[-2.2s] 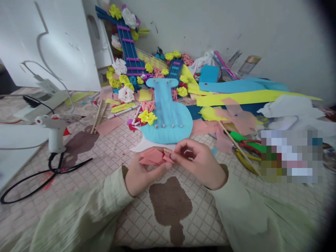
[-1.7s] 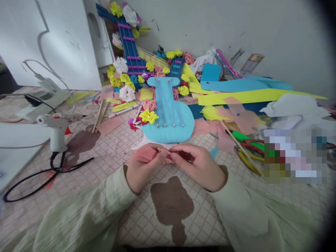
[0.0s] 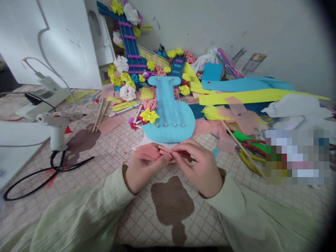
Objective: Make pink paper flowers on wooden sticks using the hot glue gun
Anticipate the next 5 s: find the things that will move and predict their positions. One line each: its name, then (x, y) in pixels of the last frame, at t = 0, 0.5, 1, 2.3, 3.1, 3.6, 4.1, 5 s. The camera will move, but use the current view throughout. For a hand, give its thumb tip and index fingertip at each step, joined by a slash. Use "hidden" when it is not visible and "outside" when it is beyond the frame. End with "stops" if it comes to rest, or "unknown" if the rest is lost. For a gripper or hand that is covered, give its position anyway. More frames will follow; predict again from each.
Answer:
folded pink paper flower: (153, 152) (153, 153) (150, 153) (150, 153) (163, 148) (165, 148) (162, 146) (159, 144)
wooden stick: (165, 149) hidden hidden hidden (184, 147) (189, 147) stops
white hot glue gun: (56, 129) (56, 129) (56, 129) (56, 129) (56, 129) (51, 124) (79, 142) (151, 188)
left hand: (171, 156)/(173, 157) (170, 157)/(171, 158) (169, 157)/(169, 158) (169, 155)/(170, 160) (15, 150)/(32, 168) (68, 130)/(64, 139) unknown
right hand: (177, 153)/(172, 153) (176, 153)/(170, 156) (173, 155)/(167, 156) (173, 156)/(166, 157) (178, 146)/(175, 154) stops

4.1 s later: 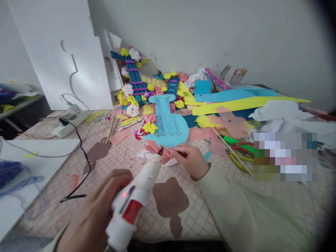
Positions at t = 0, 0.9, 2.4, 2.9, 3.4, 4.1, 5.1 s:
wooden stick: (179, 152) (179, 152) (180, 153) (180, 154) (179, 154) (180, 153) (165, 151)
white hot glue gun: (99, 151) (151, 182) (152, 183) (110, 163) (89, 136) (89, 139) (89, 139)

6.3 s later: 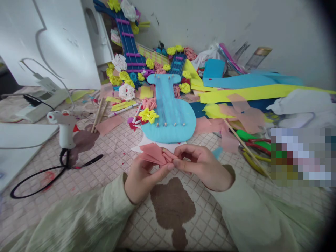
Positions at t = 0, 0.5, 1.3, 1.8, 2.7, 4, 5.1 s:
folded pink paper flower: (155, 155) (154, 158) (147, 178) (152, 168) (152, 143) (148, 137) (181, 145)
wooden stick: (169, 153) (168, 156) (171, 161) (173, 165) (172, 152) (192, 142) (200, 150)
left hand: (172, 165)/(175, 163) (171, 166)/(174, 159) (169, 175)/(174, 170) (172, 174)/(174, 160) (162, 153)/(164, 151) (156, 148)/(155, 133) (110, 147)/(110, 135)
right hand: (172, 162)/(176, 161) (171, 160)/(174, 161) (176, 165)/(171, 171) (175, 160)/(174, 163) (173, 155)/(170, 153) (180, 148)/(177, 148) (187, 142)/(186, 145)

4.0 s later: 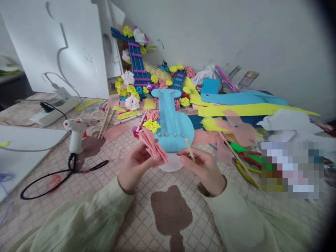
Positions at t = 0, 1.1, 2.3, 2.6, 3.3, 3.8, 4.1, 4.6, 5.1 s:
folded pink paper flower: (153, 146) (180, 154) (182, 149) stops
wooden stick: (191, 152) (197, 160) stops
left hand: (159, 156)/(159, 143) (122, 154)/(123, 144) (177, 162)/(177, 154) (178, 161)/(177, 153) (174, 160)/(177, 151) (177, 162)/(175, 155) (175, 161)/(177, 154) (174, 161)/(177, 153) (173, 162)/(174, 149)
right hand: (180, 157)/(177, 157) (186, 152)/(185, 154) stops

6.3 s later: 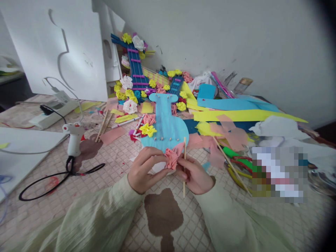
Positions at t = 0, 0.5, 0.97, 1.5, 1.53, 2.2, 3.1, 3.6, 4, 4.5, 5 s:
folded pink paper flower: (173, 157) (173, 158) (174, 157) (166, 152) (166, 152) (166, 154) (166, 156) (167, 158) (167, 155) stops
wooden stick: (184, 167) (184, 167) (187, 164) (188, 154) (188, 154) (181, 160) (181, 159) (180, 160) (180, 159) (181, 162) (183, 163)
left hand: (170, 169)/(170, 161) (168, 167)/(171, 163) (163, 167)/(163, 156) (167, 158)/(167, 149) (166, 157)/(166, 149) (166, 157)/(167, 153) (166, 156)/(167, 154) (165, 157)/(168, 150) (164, 157)/(164, 147) (163, 155)/(163, 147) (165, 156)/(165, 150)
right hand: (176, 158)/(179, 162) (176, 159)/(179, 163) (178, 156)/(180, 159) (178, 156)/(176, 155) (177, 157)/(175, 155) (171, 165)/(171, 161) (174, 164)/(169, 162) (174, 164)/(169, 152) (174, 163)/(171, 155) (172, 165)/(172, 158) (175, 162)/(174, 160)

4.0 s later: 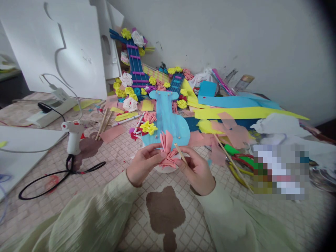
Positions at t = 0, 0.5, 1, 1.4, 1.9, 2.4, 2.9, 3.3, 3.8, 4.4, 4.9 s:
folded pink paper flower: (169, 153) (167, 150) (168, 151) (168, 150) (172, 152) (170, 152) (169, 149) (171, 152) (173, 152) (170, 162) (172, 160)
wooden stick: (182, 156) (183, 159) (186, 160) (185, 161) (186, 153) (220, 144) (275, 142) (190, 151) (189, 151) (187, 155) (194, 157)
left hand: (166, 154)/(166, 145) (165, 153)/(164, 144) (167, 153)/(166, 147) (165, 152)/(164, 145) (170, 157)/(167, 146) (169, 158)/(166, 146) (166, 154)/(165, 145) (170, 159)/(168, 146) (164, 151)/(169, 149) (177, 171)/(175, 159) (168, 160)/(167, 155)
right hand: (176, 160)/(173, 152) (174, 162)/(174, 155) (177, 160)/(176, 158) (176, 162)/(175, 160) (175, 160)/(174, 159) (207, 139)/(206, 145) (272, 128)/(270, 139) (178, 167)/(180, 153) (178, 163)/(179, 158) (178, 165)/(177, 157) (180, 164)/(182, 163)

